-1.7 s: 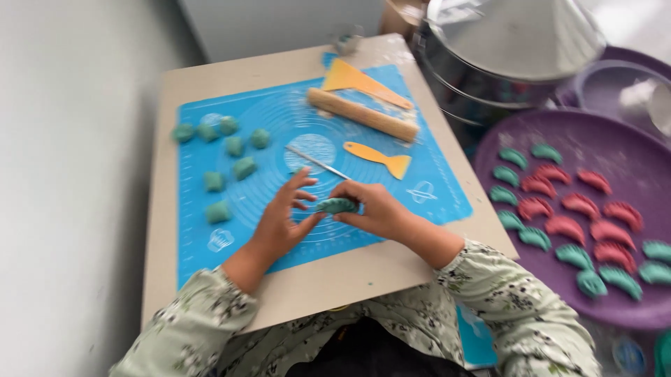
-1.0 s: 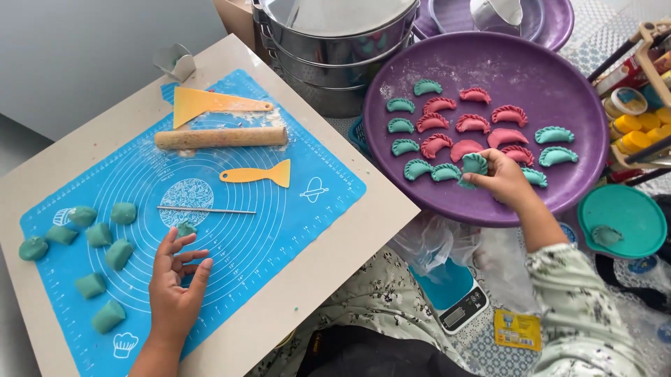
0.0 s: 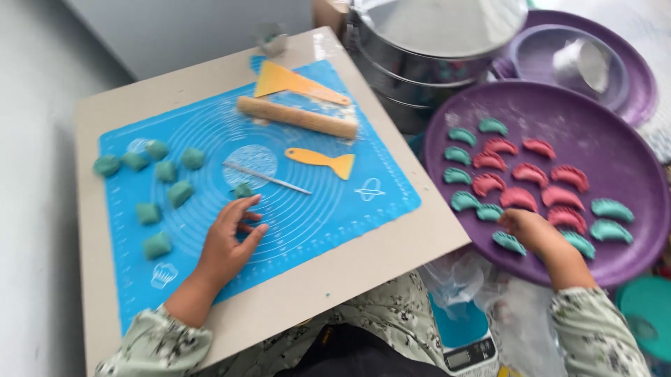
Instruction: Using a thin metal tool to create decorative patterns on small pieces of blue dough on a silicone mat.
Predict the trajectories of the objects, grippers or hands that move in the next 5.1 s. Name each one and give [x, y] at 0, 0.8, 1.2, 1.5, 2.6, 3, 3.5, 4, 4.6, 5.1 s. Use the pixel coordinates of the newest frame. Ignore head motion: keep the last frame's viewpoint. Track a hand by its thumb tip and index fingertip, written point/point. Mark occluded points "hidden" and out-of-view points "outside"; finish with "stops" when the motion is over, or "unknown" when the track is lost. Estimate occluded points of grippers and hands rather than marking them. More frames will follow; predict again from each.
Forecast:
teal dough piece: [157, 246] hidden hidden hidden hidden hidden [243, 202] [242, 200] [237, 211] [240, 217]
left hand: [263, 225]/[260, 197] [193, 233]/[188, 227] [183, 219]/[181, 211] [160, 216]/[163, 209] [162, 223]/[175, 207] [221, 213]/[205, 169] [221, 200]/[224, 179] [240, 207]/[254, 213] [250, 207]/[250, 200] [247, 218]/[258, 223]
right hand: [508, 228]/[498, 223] [253, 245]/[254, 244] [244, 237]/[248, 236] [248, 230]/[245, 229] [243, 230]/[234, 223] [247, 232]/[238, 210] [247, 208]/[243, 190] [253, 199]/[258, 196] [249, 210]/[241, 207] [248, 230]/[227, 206]

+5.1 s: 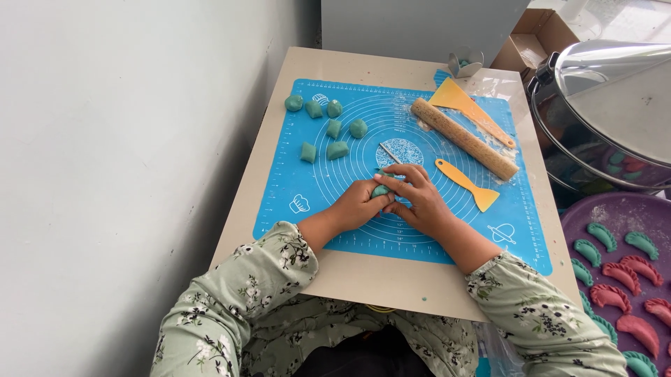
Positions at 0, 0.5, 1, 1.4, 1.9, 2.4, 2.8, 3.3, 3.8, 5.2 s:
teal dough piece: [381, 191] [391, 191] [394, 186] [388, 182] [384, 184] [387, 191] [394, 191] [392, 189] [388, 185] [402, 192]
left hand: [389, 194]/[393, 203] [397, 197]/[401, 160] [403, 197]/[398, 159] [398, 185]/[401, 162] [384, 178]/[397, 164] [398, 193]/[393, 189] [405, 200]/[403, 170] [403, 190]/[405, 180] [398, 188]/[397, 171] [399, 198]/[407, 188]
right hand: [381, 205]/[377, 176] [390, 194]/[387, 184] [405, 177]/[386, 173] [393, 196]/[381, 179] [387, 198]/[388, 169] [388, 198]/[382, 171] [404, 184]/[395, 184] [384, 210]/[389, 169] [384, 197]/[384, 166] [400, 201]/[387, 182]

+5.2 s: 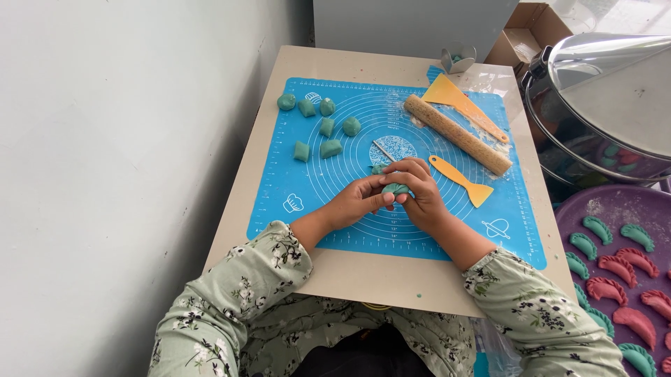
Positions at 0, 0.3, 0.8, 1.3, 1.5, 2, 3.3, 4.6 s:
teal dough piece: [395, 190] [386, 187] [384, 185] [398, 191] [398, 190] [388, 188] [380, 184] [367, 176]
left hand: [392, 195]/[400, 185] [384, 187]/[390, 193] [383, 182]/[394, 177] [387, 186]/[401, 185] [391, 189]/[401, 194] [391, 188]/[400, 182] [384, 181]/[399, 187] [376, 173]/[389, 174]
right hand: [394, 199]/[380, 180] [381, 211]/[370, 172] [373, 198]/[377, 170] [389, 202]/[384, 184] [394, 199]/[380, 184] [379, 204]/[376, 167] [368, 215]/[375, 165] [384, 209]/[385, 153]

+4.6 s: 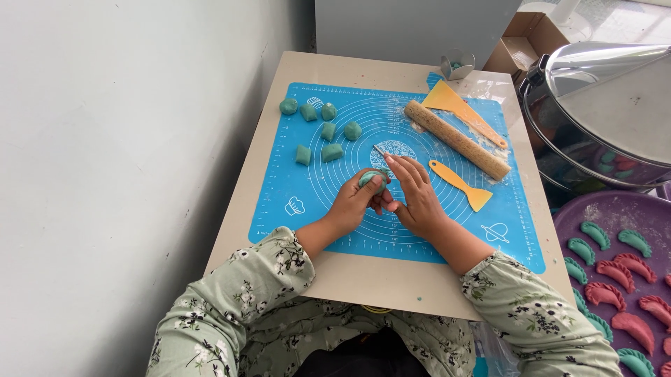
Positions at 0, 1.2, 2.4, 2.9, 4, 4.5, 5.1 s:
teal dough piece: [369, 180] [356, 190] hidden [349, 187] hidden hidden hidden
left hand: [378, 177]/[391, 179] [357, 163]/[358, 197] [347, 154]/[349, 189] [360, 155]/[355, 177] [328, 174]/[360, 173] [366, 170]/[390, 171] [364, 164]/[402, 169]
right hand: [386, 213]/[387, 157] [381, 207]/[380, 164] [381, 207]/[375, 167] [381, 206]/[375, 168] [347, 239]/[343, 201] [402, 201]/[406, 201] [363, 236]/[361, 188]

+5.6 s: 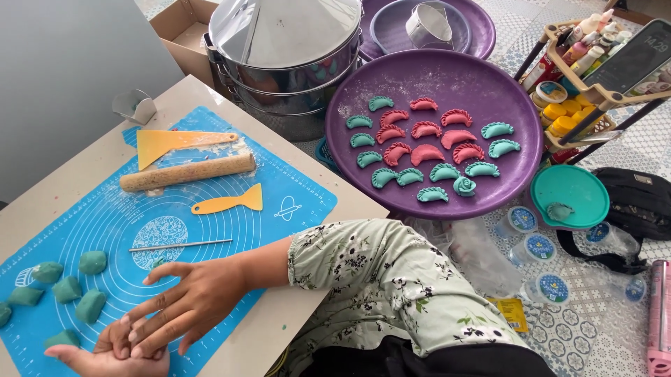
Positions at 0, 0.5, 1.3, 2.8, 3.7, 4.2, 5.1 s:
left hand: [50, 347]/[117, 358] [63, 343]/[137, 282] [76, 317]/[138, 290] [98, 310]/[161, 265] [119, 299]/[130, 294] [117, 297]/[138, 299] [93, 305]/[127, 310]
right hand: [173, 357]/[140, 347] [164, 308]/[156, 299] [184, 351]/[115, 342] [184, 345]/[126, 323] [181, 325]/[132, 309] [177, 323]/[134, 309] [176, 321]/[136, 310]

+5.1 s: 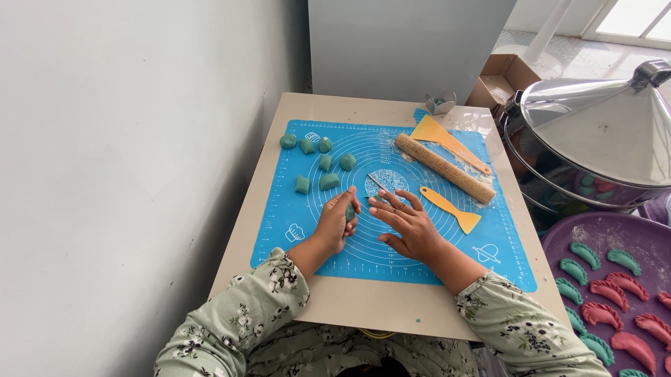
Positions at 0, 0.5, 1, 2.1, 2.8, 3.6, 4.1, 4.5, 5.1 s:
teal dough piece: [349, 212] hidden hidden [359, 206] [360, 222] [346, 205] [344, 208] [342, 212] [355, 219]
left hand: [352, 185]/[357, 206] [347, 194]/[393, 210] [343, 193]/[384, 201] [369, 204]/[370, 198] [372, 198]/[373, 213] [349, 185]/[351, 193] [366, 193]/[365, 199] [348, 181]/[349, 211] [364, 192]/[366, 217]
right hand: [376, 240]/[368, 211] [361, 261]/[351, 233] [396, 224]/[401, 226] [375, 235]/[369, 213] [374, 233]/[370, 215] [376, 233]/[371, 213] [376, 233]/[370, 215] stops

